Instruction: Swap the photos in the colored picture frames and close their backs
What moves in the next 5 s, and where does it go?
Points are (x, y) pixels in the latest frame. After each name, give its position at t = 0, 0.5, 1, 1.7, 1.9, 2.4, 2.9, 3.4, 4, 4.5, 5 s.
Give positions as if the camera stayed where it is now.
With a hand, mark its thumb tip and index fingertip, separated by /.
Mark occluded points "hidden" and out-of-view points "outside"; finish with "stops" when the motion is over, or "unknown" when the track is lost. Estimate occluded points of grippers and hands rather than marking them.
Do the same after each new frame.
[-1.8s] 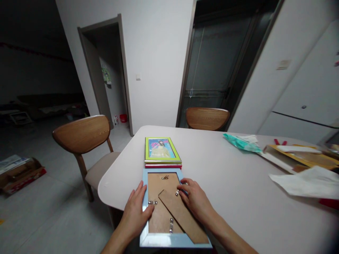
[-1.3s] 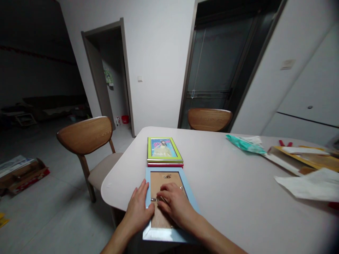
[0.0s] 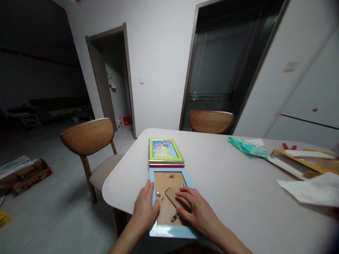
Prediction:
light blue picture frame: (172, 198) (174, 198) (180, 200) (185, 201) (192, 198) (198, 199) (208, 204) (208, 204) (216, 205) (216, 205) (211, 205)
brown backing board with stand: (171, 197) (174, 198) (154, 192) (138, 195) (135, 194) stops
pink portrait photo with beige back: hidden hidden (181, 190) (185, 200) (190, 196) (167, 187) (166, 196) (165, 197) (164, 192) (180, 180) (220, 198)
left hand: (155, 201)/(153, 184) (158, 201)/(155, 183) (141, 186)/(138, 177) (136, 198)/(135, 183) (180, 219)/(173, 189) (161, 197)/(161, 180) (150, 212)/(149, 198) (169, 235)/(172, 205) (163, 213)/(173, 200) (169, 187)/(168, 177) (198, 235)/(194, 205)
right hand: (178, 209)/(174, 198) (184, 208)/(178, 195) (168, 197)/(165, 187) (204, 191)/(203, 179) (206, 186)/(203, 175) (211, 187)/(210, 177) (226, 194)/(224, 186) (222, 192)/(221, 186) (212, 191)/(207, 182) (198, 186)/(190, 179) (229, 188)/(223, 179)

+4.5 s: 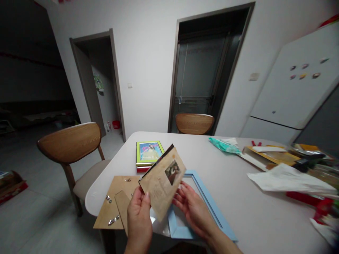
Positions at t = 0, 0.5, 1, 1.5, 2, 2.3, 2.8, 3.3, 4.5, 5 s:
light blue picture frame: (195, 202) (191, 202) (185, 202) (177, 200) (176, 201) (175, 201) (175, 200) (175, 200) (171, 197) (171, 197)
brown backing board with stand: (119, 200) (119, 200) (119, 200) (119, 200) (119, 200) (119, 200) (120, 199) (170, 200) stops
pink portrait photo with beige back: (163, 182) (201, 195) (187, 197) (179, 198) (177, 199) (175, 200) (176, 200) hidden hidden hidden
left hand: (151, 189)/(151, 180) (180, 234)/(177, 205) (184, 247)/(185, 221) (168, 248)/(172, 218) (169, 245)/(173, 226) (152, 244)/(159, 218) (107, 226)/(112, 205) (165, 231)/(165, 210) (170, 244)/(167, 226) (171, 241)/(169, 222)
right hand: (180, 186)/(174, 180) (207, 185)/(203, 178) (194, 185)/(192, 179) (188, 188)/(187, 183) (184, 191)/(181, 186) (178, 193)/(176, 189) (125, 229)/(124, 208) (194, 220)/(181, 208) (183, 188)/(179, 189) (183, 190)/(179, 192)

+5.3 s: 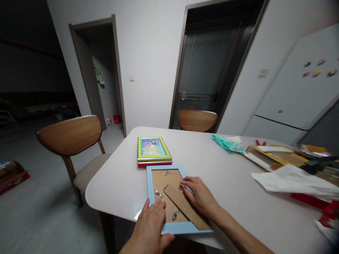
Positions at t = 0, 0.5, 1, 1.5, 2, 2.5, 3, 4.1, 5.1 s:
light blue picture frame: (173, 196) (170, 195) (169, 195) (169, 195) (168, 195) (169, 195) (170, 196) (219, 184) (220, 186)
lime green picture frame: (153, 147) (153, 147) (153, 147) (153, 147) (153, 147) (153, 147) (153, 147) (153, 147) (159, 154)
left hand: (171, 240)/(169, 217) (169, 241)/(169, 221) (170, 241)/(169, 220) (169, 242)/(169, 220) (169, 242)/(168, 212) (167, 239)/(168, 220) (168, 241)/(171, 223) (205, 206)/(205, 188) (147, 176)/(146, 166)
right hand: (184, 187)/(179, 185) (158, 193)/(156, 197) (168, 177)/(165, 176) (164, 172)/(162, 173) (165, 169)/(165, 171) (181, 223)/(170, 226) (192, 204)/(187, 192) (234, 177)/(228, 171) (176, 158)/(174, 153)

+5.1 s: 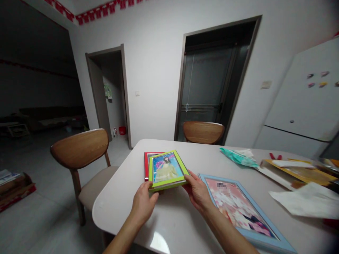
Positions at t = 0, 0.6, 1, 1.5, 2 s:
lime green picture frame: (167, 169) (177, 225) (169, 220) stops
left hand: (155, 194)/(154, 182) (162, 217)/(157, 194) (147, 224)/(141, 202) (147, 228)/(143, 203) (146, 228)/(143, 203)
right hand: (184, 174)/(183, 169) outside/(164, 241) outside/(141, 248) (184, 212)/(178, 207) (179, 205)/(175, 205)

